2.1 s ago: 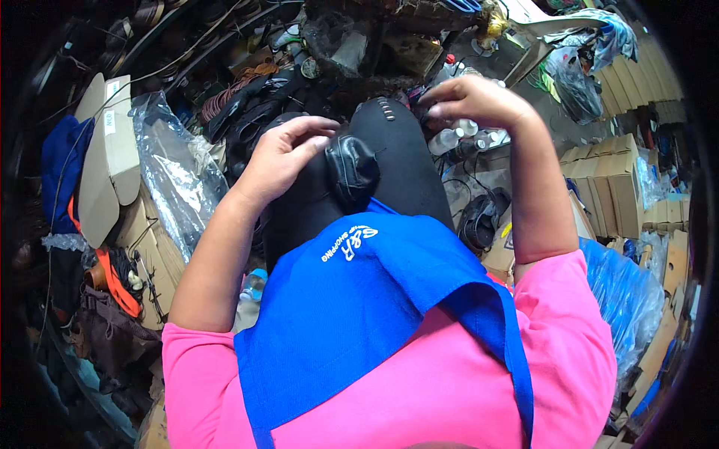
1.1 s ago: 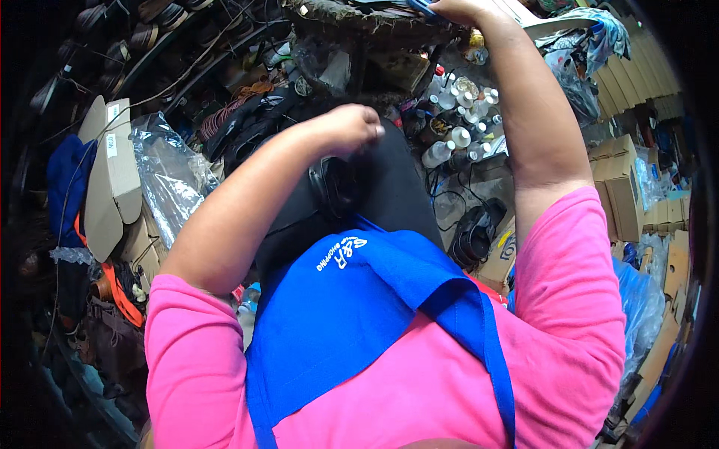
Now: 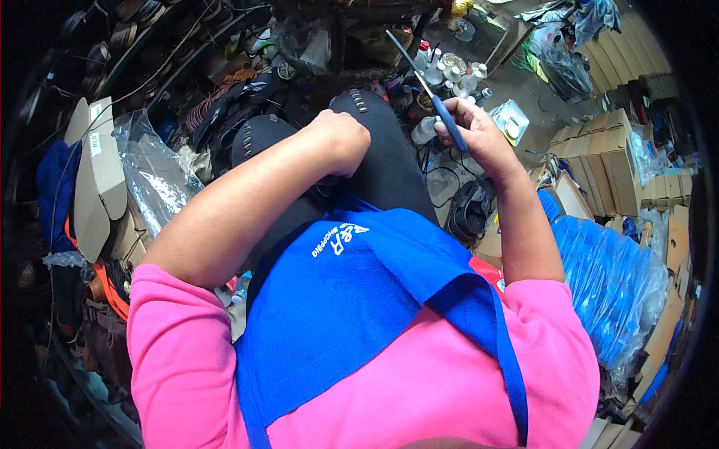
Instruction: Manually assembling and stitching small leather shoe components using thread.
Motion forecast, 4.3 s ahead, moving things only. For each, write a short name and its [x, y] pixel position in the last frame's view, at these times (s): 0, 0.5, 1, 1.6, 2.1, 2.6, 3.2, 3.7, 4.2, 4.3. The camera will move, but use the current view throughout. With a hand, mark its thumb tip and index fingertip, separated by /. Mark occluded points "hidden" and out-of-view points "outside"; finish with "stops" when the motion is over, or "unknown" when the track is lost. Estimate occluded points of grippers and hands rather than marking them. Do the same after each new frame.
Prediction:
blue-handled scissors: [435, 100] [413, 135] [414, 166] [403, 159] [383, 147] [394, 147] outside hidden hidden hidden
black leather shoe upper: [326, 186] [326, 186] [320, 172] [321, 162] [321, 160] [322, 158] [322, 158] [326, 157] [308, 141] [309, 140]
left hand: [344, 172]/[344, 156] [337, 134]/[345, 127] [334, 151]/[340, 138] [329, 125]/[332, 117] [334, 124]/[335, 114] [343, 117]/[341, 110] [268, 115]/[258, 92] [317, 144]/[320, 140] [300, 145]/[303, 134] [301, 147]/[302, 134]
right hand: [434, 125]/[434, 115] [425, 172]/[427, 149] [431, 207]/[434, 166] [418, 203]/[420, 160] [398, 185]/[398, 150] [403, 178]/[410, 154] outside outside [331, 133]/[338, 140] [321, 138]/[323, 142]

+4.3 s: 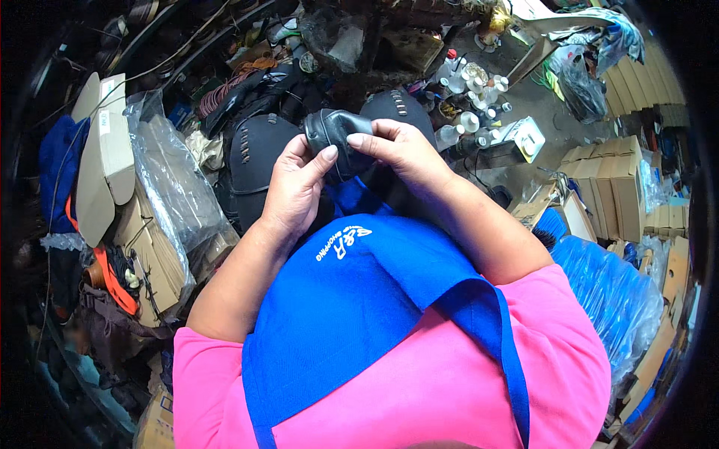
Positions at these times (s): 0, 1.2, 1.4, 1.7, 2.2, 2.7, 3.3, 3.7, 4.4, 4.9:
black leather shoe upper: [339, 141] [344, 181] [346, 180] [355, 173] stops
black thread with needle: hidden hidden hidden hidden [151, 284] [151, 284] [151, 284] [152, 279] [138, 302] [144, 308]
left hand: [330, 148]/[331, 134] [337, 178]/[347, 165] [335, 179]/[344, 170] [290, 196]/[293, 192] [144, 274]/[142, 273] [129, 327]/[124, 326] [153, 301]/[147, 297] [157, 294]/[152, 291] [125, 306]/[127, 304] [130, 315]/[124, 313]
right hand: [353, 141]/[351, 144] [357, 165]/[352, 174] [363, 173]/[369, 177] [400, 121]/[412, 127] [353, 68]/[377, 95] [322, 85]/[329, 99] [324, 100]/[332, 106] [334, 97]/[342, 103] [333, 101]/[341, 107] [331, 103]/[339, 108]

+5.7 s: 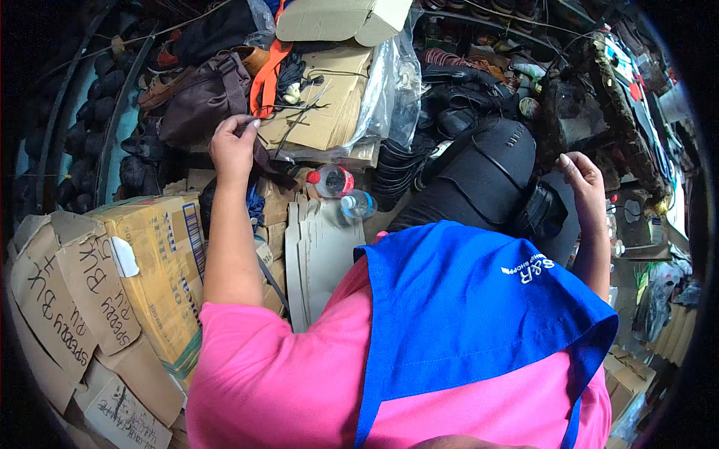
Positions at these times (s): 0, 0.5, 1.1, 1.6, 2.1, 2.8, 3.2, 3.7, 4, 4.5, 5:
black thread with needle: [270, 112] [267, 109] [225, 87] [398, 35] [547, 95] [555, 123] [569, 127] [570, 129] [578, 129] [583, 122] [576, 127]
left hand: [255, 124]/[250, 121] [254, 114]/[249, 113] [214, 66]/[213, 65] [384, 12]/[389, 9] [538, 98]/[537, 93] [548, 129]/[554, 121] [559, 124]/[567, 115] [562, 115]/[573, 111] [566, 115]/[583, 116] [577, 115]/[579, 101] [576, 118]/[578, 112]
right hand: [561, 159]/[557, 164] [564, 158]/[560, 165] [567, 153]/[564, 159] [546, 76]/[529, 66] [571, 101]/[560, 99] [568, 126]/[549, 121] [582, 138]/[566, 137] [586, 151]/[571, 136] [594, 141]/[571, 126] [598, 138]/[582, 129] [590, 140]/[576, 133]

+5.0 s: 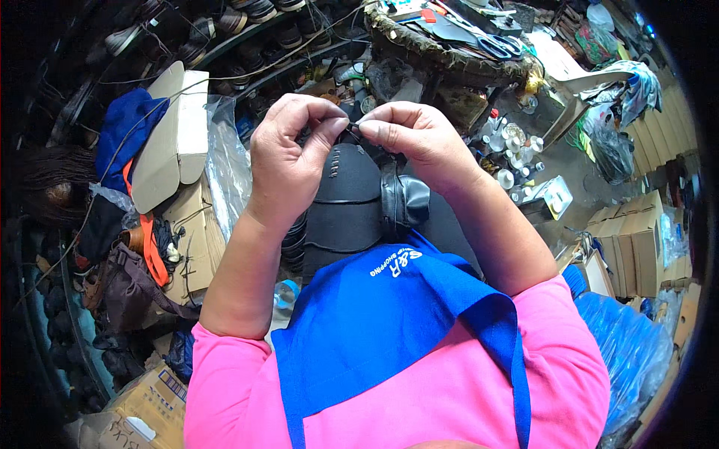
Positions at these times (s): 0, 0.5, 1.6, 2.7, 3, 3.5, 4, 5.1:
black thread with needle: [352, 127] [351, 119] [370, 125] [376, 137] [374, 139] [371, 143] [368, 144] [365, 139]
left hand: [340, 123]/[337, 116] [349, 128]/[341, 128] [356, 129]/[361, 120] [367, 147]/[369, 139] [362, 145]/[361, 136] [364, 148]/[362, 143] [357, 150]/[359, 140] [350, 143]/[348, 137]
right hand: [366, 128]/[360, 129] [364, 126]/[353, 112] [375, 126]/[371, 128] [386, 137]/[376, 134] [384, 140]/[374, 138] [379, 147]/[373, 146] [380, 144]/[371, 146] [375, 143]/[372, 144]

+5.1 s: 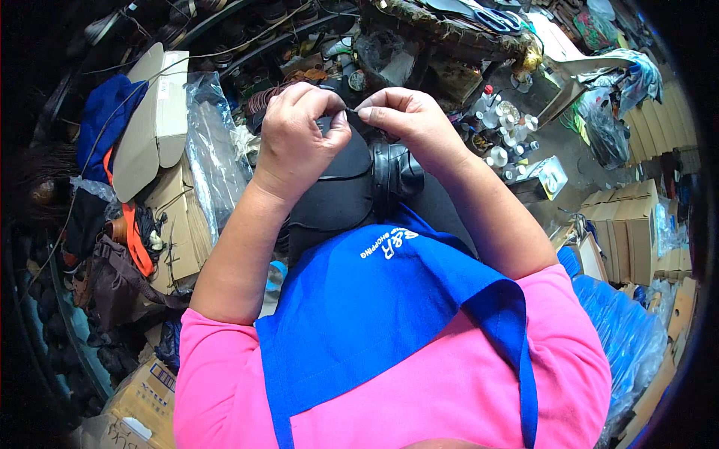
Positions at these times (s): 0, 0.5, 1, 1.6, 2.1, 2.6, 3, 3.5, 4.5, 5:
black leather shoe upper: [399, 172] [399, 172] [399, 172] [399, 172] [399, 172] [399, 172] [399, 172] [392, 172] [378, 179] [377, 182]
black thread with needle: [352, 110] [351, 117] [385, 117] [406, 132] [423, 115] [412, 115] [447, 105] [445, 134] [404, 173] hidden
left hand: [335, 114]/[333, 108] [333, 122]/[333, 117] [311, 143]/[311, 138] [349, 170]/[345, 169] [409, 131]/[411, 119] [410, 125]/[411, 117] [351, 108]/[347, 91] [383, 167]/[388, 164] [358, 148]/[393, 157] [356, 148]/[395, 160]
right hand: [362, 114]/[359, 116] [364, 120]/[387, 126] [456, 121]/[452, 120] [479, 90]/[462, 83] [442, 104]/[428, 101] [426, 108]/[417, 100] [543, 79]/[531, 74] [458, 144]/[453, 134] [407, 175]/[402, 172] [396, 178]/[385, 173]

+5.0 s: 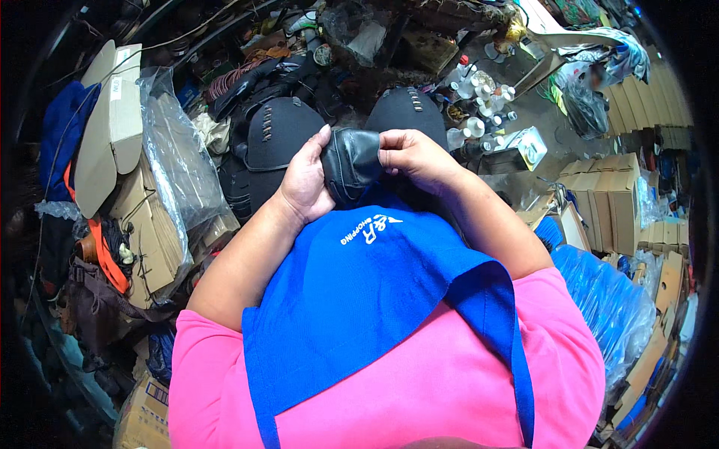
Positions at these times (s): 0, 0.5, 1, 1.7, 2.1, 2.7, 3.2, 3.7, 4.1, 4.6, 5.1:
black leather shoe upper: [352, 164] [356, 164] [359, 165] [361, 167] [362, 168] [360, 172] [370, 164] [371, 160] [362, 162] [364, 163] [374, 162]
black thread with needle: hidden hidden hidden hidden hidden hidden hidden [342, 149] [326, 143] [298, 164] [418, 132]
left hand: [326, 128]/[370, 138] [331, 129]/[371, 141] [336, 132]/[373, 145] [341, 133]/[374, 143] [343, 135]/[377, 144] [343, 138]/[373, 147] [336, 146]/[352, 148] [350, 167]/[347, 140] [321, 147]/[321, 143] [220, 143]/[236, 147] [341, 136]/[360, 141]
right hand: [372, 158]/[359, 153] [369, 162]/[356, 155] [369, 162]/[358, 160] [377, 168]/[364, 162] [377, 167]/[359, 157] [381, 175]/[366, 169] [385, 167]/[375, 163] [378, 155]/[367, 155] [368, 145]/[373, 160] [401, 156]/[404, 158] [448, 125]/[435, 120]

